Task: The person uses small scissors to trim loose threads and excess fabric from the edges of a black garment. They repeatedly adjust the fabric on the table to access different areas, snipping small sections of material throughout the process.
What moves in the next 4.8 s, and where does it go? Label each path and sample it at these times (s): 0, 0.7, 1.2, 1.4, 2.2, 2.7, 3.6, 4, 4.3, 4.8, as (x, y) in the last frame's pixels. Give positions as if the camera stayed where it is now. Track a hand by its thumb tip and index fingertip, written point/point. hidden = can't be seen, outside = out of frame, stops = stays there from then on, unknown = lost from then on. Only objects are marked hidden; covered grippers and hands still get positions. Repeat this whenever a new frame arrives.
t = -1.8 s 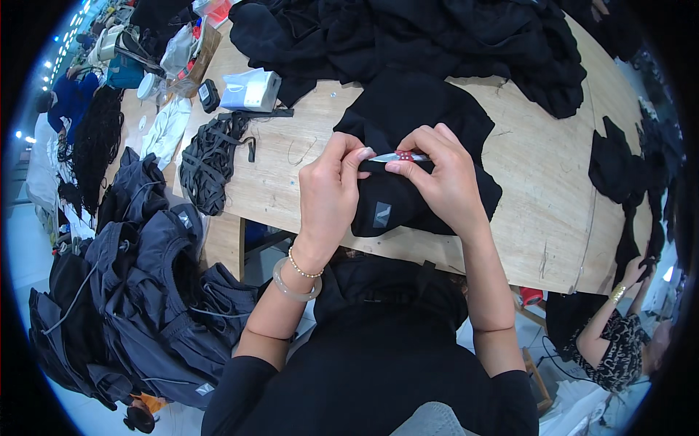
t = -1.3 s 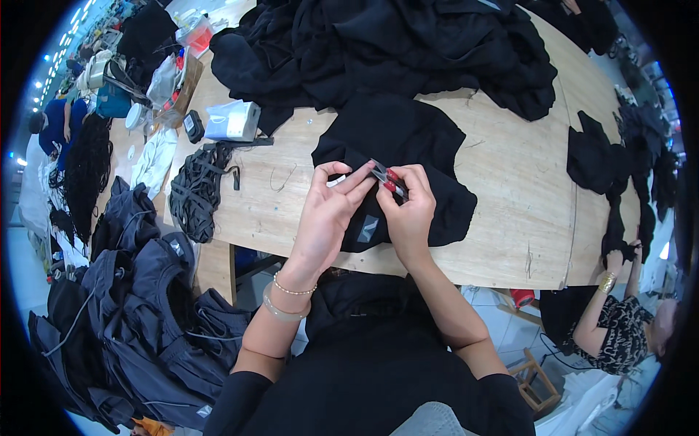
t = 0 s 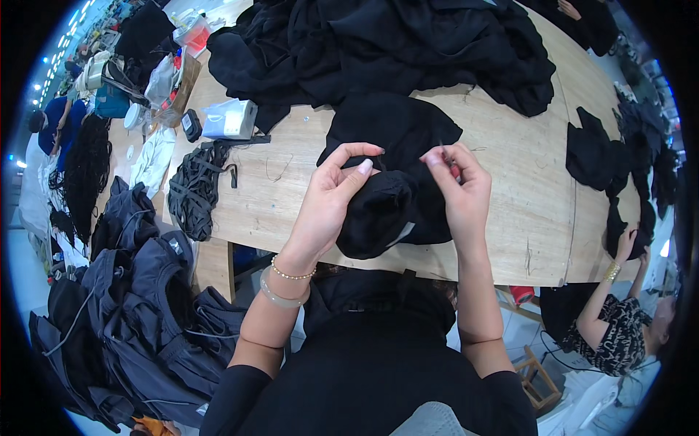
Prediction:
red-handled thread snips: (452, 168) (415, 168) (410, 169) (403, 173) (402, 180) (402, 180) (403, 184) (400, 185) (421, 176) (431, 176)
left hand: (369, 163)/(380, 150) (380, 179)/(379, 170) (352, 160)/(356, 164) (356, 165)/(358, 168) (364, 170)/(367, 176) (369, 171)/(371, 177) (369, 173)/(372, 178) (369, 171)/(372, 179) (359, 160)/(363, 163) (380, 189)/(388, 175)
right hand: (424, 164)/(427, 159) (385, 167)/(395, 169) (398, 175)/(410, 165) (392, 180)/(403, 170) (390, 186)/(404, 176) (389, 186)/(404, 178) (390, 190)/(403, 182) (388, 194)/(401, 182) (390, 193)/(404, 175) (407, 180)/(406, 189)

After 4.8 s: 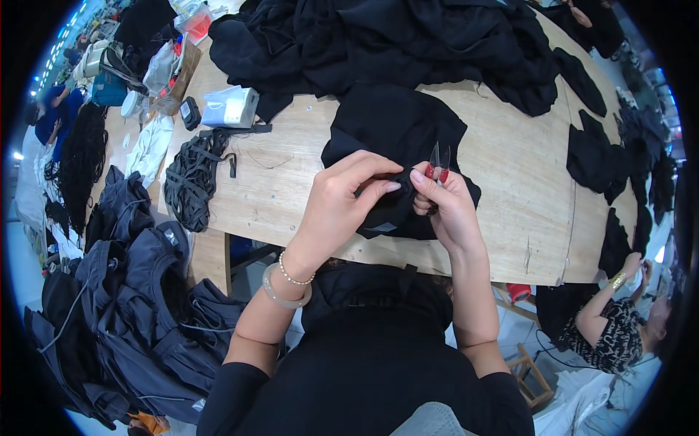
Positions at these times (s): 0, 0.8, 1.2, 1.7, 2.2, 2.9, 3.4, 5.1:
red-handled thread snips: (438, 170) (435, 184) (430, 189) (434, 195) (437, 200) (438, 159) (470, 153) (486, 148)
left hand: (386, 182)/(395, 168) (395, 171)/(398, 176) (401, 179)/(402, 185) (400, 177)/(401, 185) (299, 153)/(280, 114) (388, 160)/(376, 161) (308, 140)/(298, 143) unknown
right hand: (414, 173)/(412, 182) (416, 183)/(424, 190) (408, 191)/(416, 197) (421, 192)/(425, 200) (408, 204)/(408, 194) (432, 170)/(437, 158) (456, 160)/(462, 171) (473, 145)/(467, 156)

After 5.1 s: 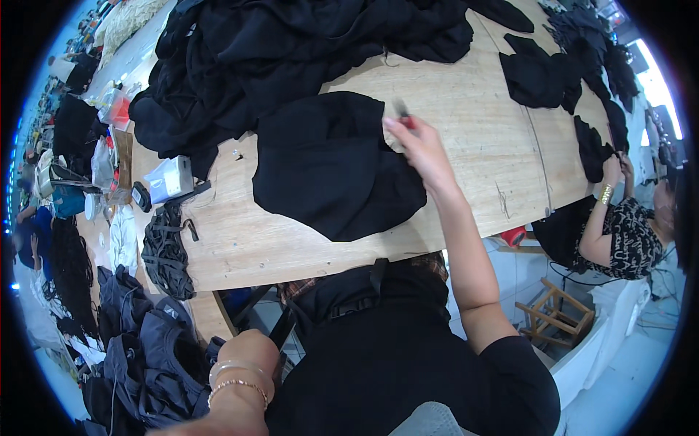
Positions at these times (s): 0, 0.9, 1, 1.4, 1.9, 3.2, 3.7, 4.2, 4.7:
black shorts with a grey logo patch: (333, 166) (330, 187) (331, 187) (329, 182) (315, 157) (337, 180) (333, 173) (329, 179) (325, 171)
red-handled thread snips: (405, 118) (445, 168) (446, 163) (461, 173) (472, 94) (436, 124) (416, 136) (477, 127) (417, 155)
right hand: (388, 121)/(390, 133) (425, 170)/(425, 169) (426, 164)/(425, 165) (439, 176)/(441, 180) (450, 97)/(458, 106) (425, 111)/(407, 117) (400, 141)/(401, 140) (464, 117)/(460, 128) (401, 153)/(389, 158)

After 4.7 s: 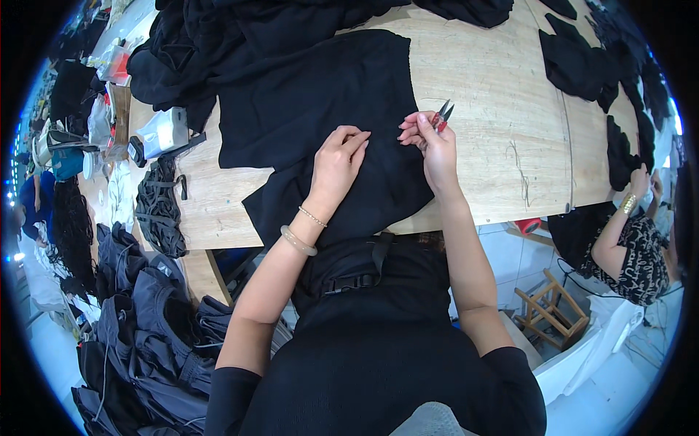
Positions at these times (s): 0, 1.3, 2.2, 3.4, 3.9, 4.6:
red-handled thread snips: (440, 120) (391, 134) (386, 97) (426, 182) (415, 186) (410, 185)
left hand: (365, 143)/(368, 135) (361, 135)/(362, 129) (382, 185)/(386, 177) (385, 182)/(384, 176) (380, 174)/(380, 171) (380, 174)/(377, 171)
right hand: (422, 115)/(408, 119) (382, 138)/(400, 134) (394, 87)/(383, 96) (416, 188)/(427, 180) (405, 192)/(421, 185) (401, 190)/(418, 185)

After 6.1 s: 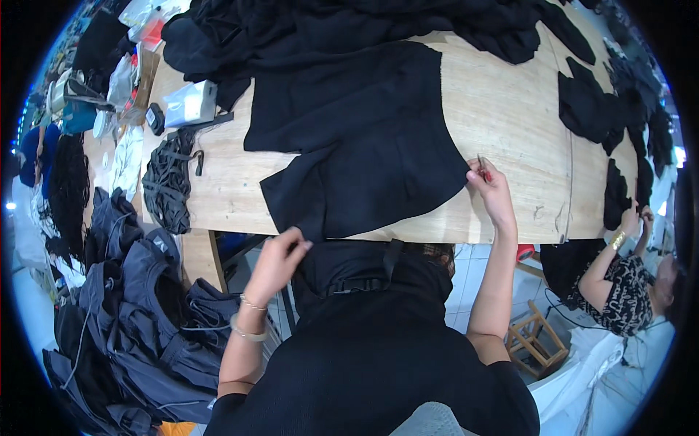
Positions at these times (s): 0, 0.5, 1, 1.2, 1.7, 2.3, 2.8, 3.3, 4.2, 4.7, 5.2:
red-handled thread snips: (482, 169) (501, 122) (483, 116) (480, 114) (487, 138) (492, 140) (460, 166) (454, 161) (473, 142) (470, 142) (480, 163)
left hand: (305, 243)/(298, 241) (224, 135)/(231, 138) (245, 120)/(241, 122) (324, 119)/(320, 112) (430, 148)/(425, 137) (431, 147)/(430, 147) (432, 141)/(431, 138) (431, 144)/(433, 141) (426, 160)/(430, 146) (422, 146)/(428, 140) (330, 116)/(335, 116)
right hand: (470, 172)/(472, 174) (483, 110)/(478, 115) (465, 105)/(462, 113) (462, 105)/(459, 113) (468, 122)/(469, 115) (469, 133)/(473, 135) (442, 162)/(463, 166) (439, 157)/(459, 162) (450, 140)/(455, 140) (446, 141)/(451, 145) (469, 157)/(475, 161)

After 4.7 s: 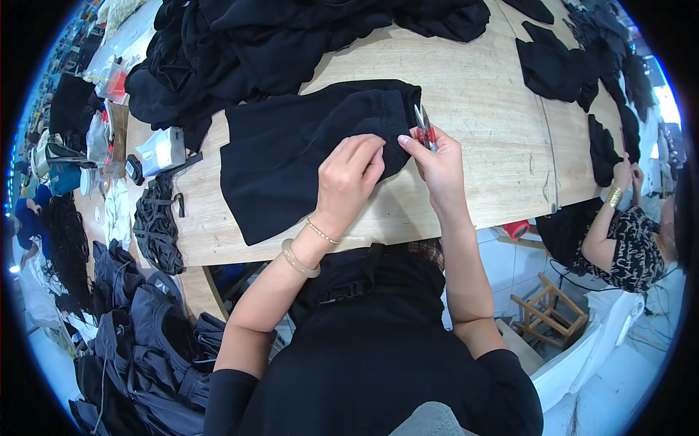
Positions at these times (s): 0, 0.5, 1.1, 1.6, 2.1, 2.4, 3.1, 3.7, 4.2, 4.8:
red-handled thread snips: (426, 133) (445, 151) (377, 127) (350, 116) hidden hidden hidden (421, 94) (464, 129) (484, 149)
left hand: (375, 149)/(379, 141) (282, 140)/(288, 138) (318, 156)/(312, 146) (313, 150)/(312, 145) (312, 148)/(311, 144) (313, 148)/(311, 144) (310, 146)/(308, 143) (226, 167)/(227, 171) (184, 195)/(184, 193) (173, 205)/(174, 200)
right hand: (401, 138)/(408, 140) (432, 147)/(440, 150) (365, 127)/(358, 130) (346, 123)/(353, 127) (323, 135)/(326, 122) (321, 136)/(319, 122) (319, 135)/(322, 120) (414, 102)/(422, 112) (440, 127)/(444, 127) (452, 153)/(458, 147)

